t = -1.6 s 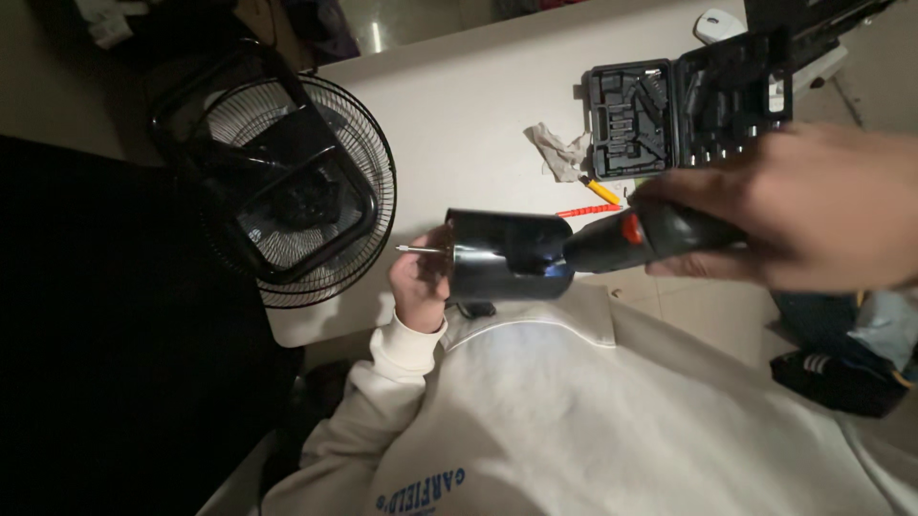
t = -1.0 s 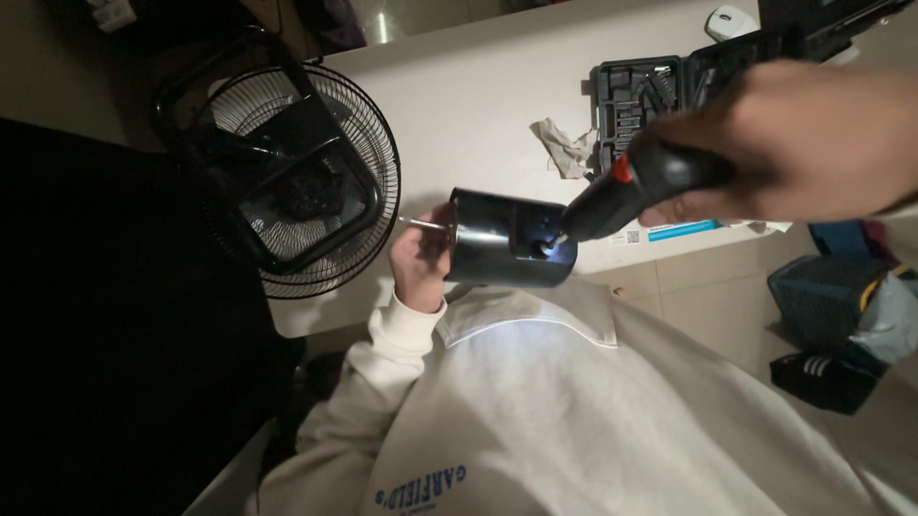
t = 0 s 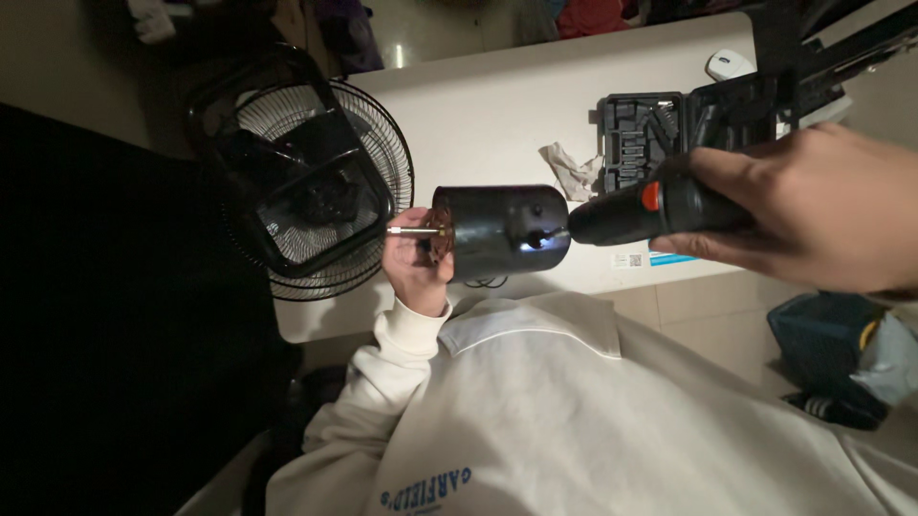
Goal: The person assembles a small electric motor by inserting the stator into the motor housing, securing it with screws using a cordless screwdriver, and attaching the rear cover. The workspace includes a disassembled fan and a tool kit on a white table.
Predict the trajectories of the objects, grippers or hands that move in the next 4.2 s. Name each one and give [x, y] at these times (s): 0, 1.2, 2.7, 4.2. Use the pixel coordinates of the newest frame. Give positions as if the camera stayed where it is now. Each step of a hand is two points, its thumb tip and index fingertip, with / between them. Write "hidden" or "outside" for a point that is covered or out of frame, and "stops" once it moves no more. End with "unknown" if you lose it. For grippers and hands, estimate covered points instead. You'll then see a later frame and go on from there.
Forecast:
black fan motor with housing: [499, 231] [498, 234] [461, 253] [520, 238]
black cordless screwdriver: [657, 209] [658, 229] [532, 181] [536, 190]
left hand: [453, 258]/[422, 211] [450, 253]/[421, 218] [399, 260]/[396, 240] [467, 235]/[455, 230]
right hand: [679, 254]/[681, 176] [686, 267]/[668, 184] [539, 180]/[535, 190] [563, 237]/[583, 219]

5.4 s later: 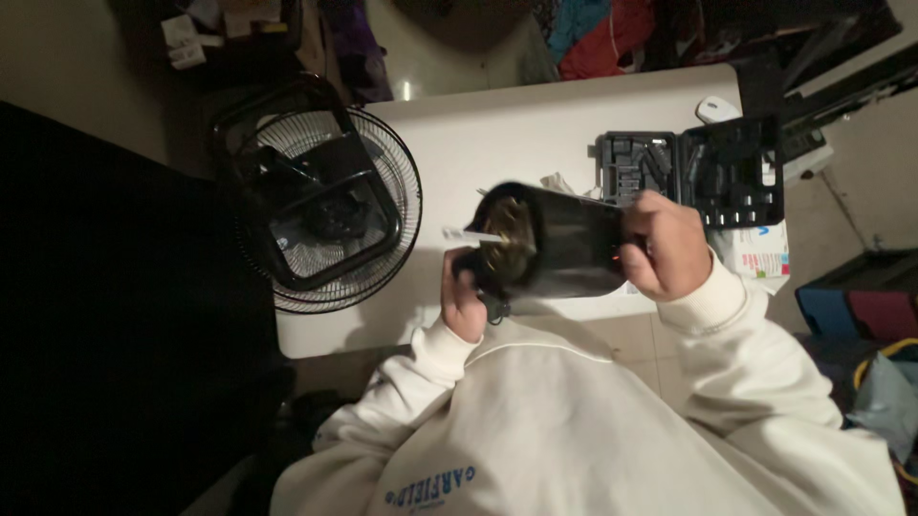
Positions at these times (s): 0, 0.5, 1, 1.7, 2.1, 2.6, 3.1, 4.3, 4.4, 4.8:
black fan motor with housing: [552, 244] [566, 254] [556, 242] [552, 255] [559, 252] [555, 287] [576, 287] [559, 289] stops
left hand: [464, 269]/[476, 249] [497, 296]/[474, 264] [489, 287]/[471, 262] [489, 294]/[476, 272] [470, 273]/[458, 244] [452, 272]/[480, 246] [489, 303]/[500, 247] [489, 311]/[497, 251] [498, 303]/[492, 255] [493, 297]/[494, 254]
right hand: [620, 241]/[632, 228] [638, 226]/[631, 210] [619, 277]/[618, 193] [556, 303]/[593, 193] [571, 311]/[617, 201] [570, 341]/[642, 263] [589, 341]/[652, 259] [575, 341]/[629, 265] stops

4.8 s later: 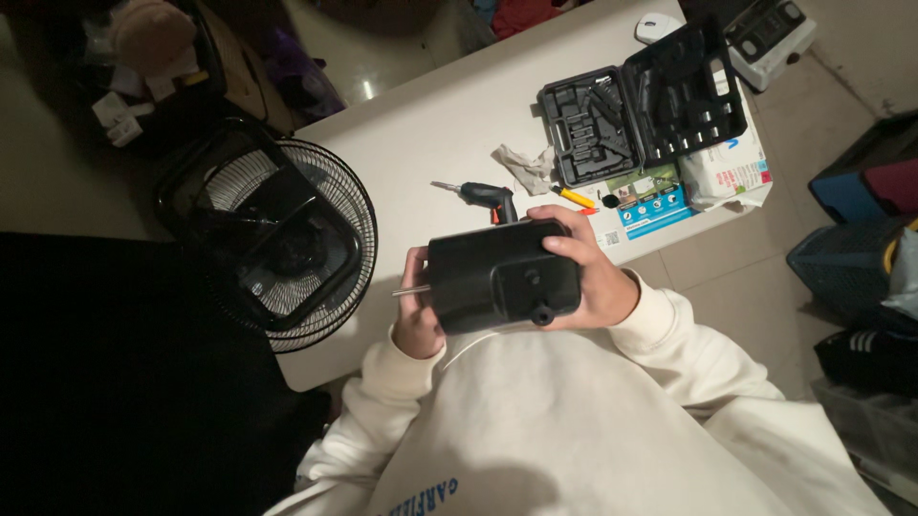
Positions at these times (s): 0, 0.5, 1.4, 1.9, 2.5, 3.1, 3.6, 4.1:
black fan motor with housing: [502, 275] [503, 275] [445, 270] [443, 271] [471, 263] [457, 268] [436, 257] [465, 245]
small black knob: [610, 201] [610, 201] [610, 201] [612, 179] [577, 194] [608, 161] [629, 205] [618, 165]
left hand: [442, 298]/[439, 252] [453, 282]/[446, 255] [388, 271]/[407, 251] [391, 287]/[401, 257] [419, 267]/[414, 248] [386, 264]/[412, 244] [376, 247]/[409, 223] [404, 250]/[423, 223]
right hand: [529, 322]/[546, 237] [530, 319]/[544, 233] [616, 185]/[615, 176] [605, 183]/[610, 177] [597, 208]/[587, 201] [594, 177]/[616, 166] [616, 217]/[625, 206] [606, 193]/[618, 184]

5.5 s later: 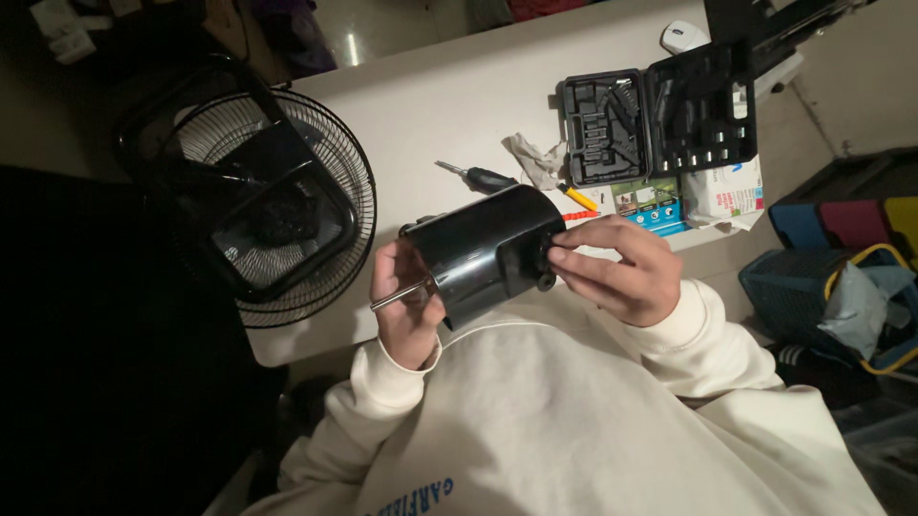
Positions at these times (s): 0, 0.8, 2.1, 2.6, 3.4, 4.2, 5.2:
black fan motor with housing: [485, 254] [497, 265] [499, 269] [497, 276] [495, 294] [503, 257] [499, 281]
small black knob: [546, 251] [560, 279] [546, 275] [571, 291] [559, 315] [543, 262] hidden
left hand: [442, 300]/[418, 237] [468, 334]/[430, 252] [444, 313]/[433, 248] [479, 364]/[418, 267] [474, 394]/[415, 284] [424, 301]/[364, 248] [481, 340]/[421, 279]
right hand: [558, 265]/[555, 250] [595, 291]/[571, 159] [550, 294]/[564, 265] [572, 296]/[583, 279] [579, 354]/[544, 190] [546, 275]/[531, 195] [532, 347]/[562, 223]

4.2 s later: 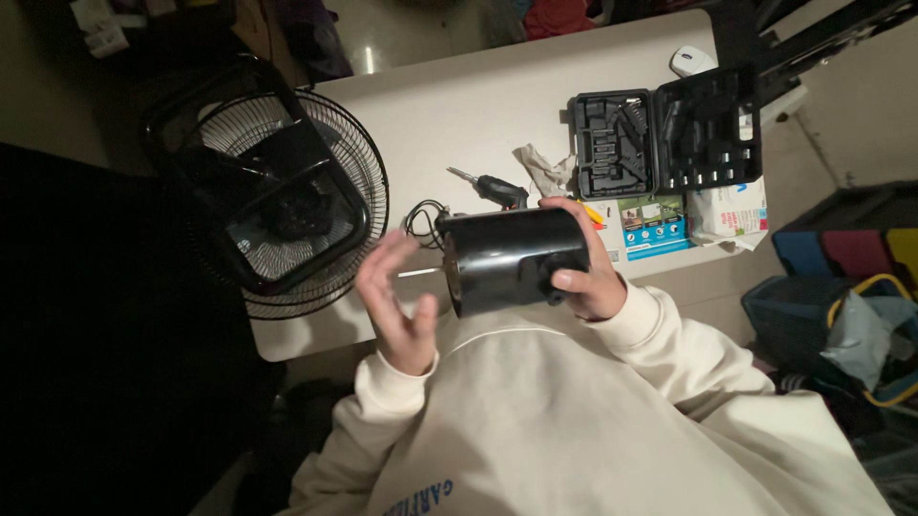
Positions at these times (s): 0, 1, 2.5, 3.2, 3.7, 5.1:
black fan motor with housing: [515, 261] [514, 280] [506, 324] stops
small black knob: [554, 268] hidden [441, 308] [437, 308] [435, 310] [447, 298]
left hand: [438, 299]/[382, 246] [493, 336]/[441, 271] [473, 365]/[449, 284] [477, 362]/[450, 278] [483, 359]/[453, 282] [470, 365]/[461, 274]
right hand: [557, 279]/[544, 203] [541, 349]/[576, 227] [563, 332]/[513, 305] [570, 336]/[513, 300] [570, 344]/[514, 289] [572, 330]/[527, 303]

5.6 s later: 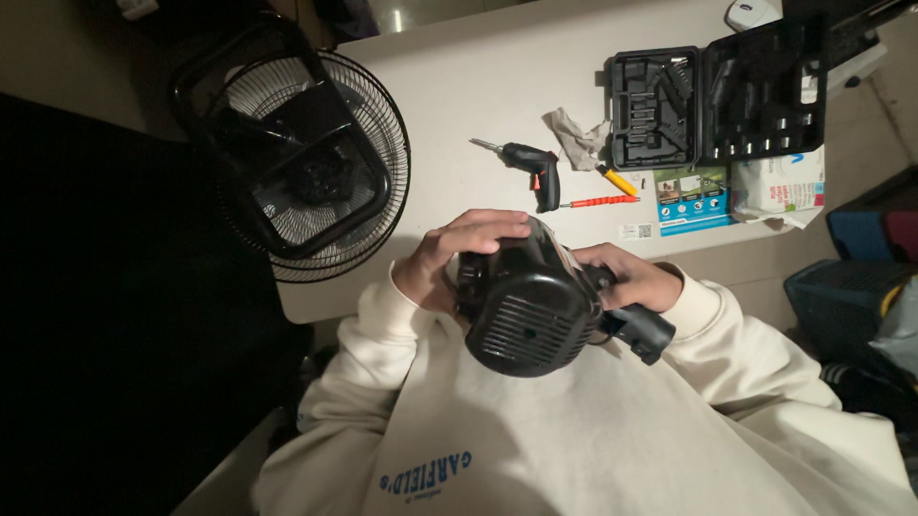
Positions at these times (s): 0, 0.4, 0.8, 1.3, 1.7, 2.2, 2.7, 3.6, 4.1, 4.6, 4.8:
black fan motor with housing: [529, 301] [530, 299] [530, 299] [532, 295] [532, 291] [527, 277] [541, 203] [546, 238] [541, 231] [527, 229] [536, 236]
small black knob: [469, 269] [469, 266] [468, 267] [466, 264] [466, 262] [464, 249] [519, 142] [538, 177] [528, 167] [514, 139] [461, 149]
left hand: [481, 340]/[491, 247] [480, 339]/[493, 243] [480, 339]/[492, 242] [490, 336]/[488, 239] [496, 327]/[487, 235] [484, 315]/[481, 217] [577, 286]/[466, 197] [558, 305]/[505, 218] [561, 297]/[489, 197] [556, 298]/[465, 185] [561, 301]/[479, 197]
right hand: [598, 302]/[562, 267] [599, 307]/[551, 280] [599, 310]/[545, 271] [597, 316]/[542, 264] [589, 320]/[542, 254] [580, 321]/[540, 260] [525, 269]/[518, 214] [529, 267]/[493, 197] [515, 273]/[498, 213] [512, 296]/[495, 232] [517, 290]/[498, 227]

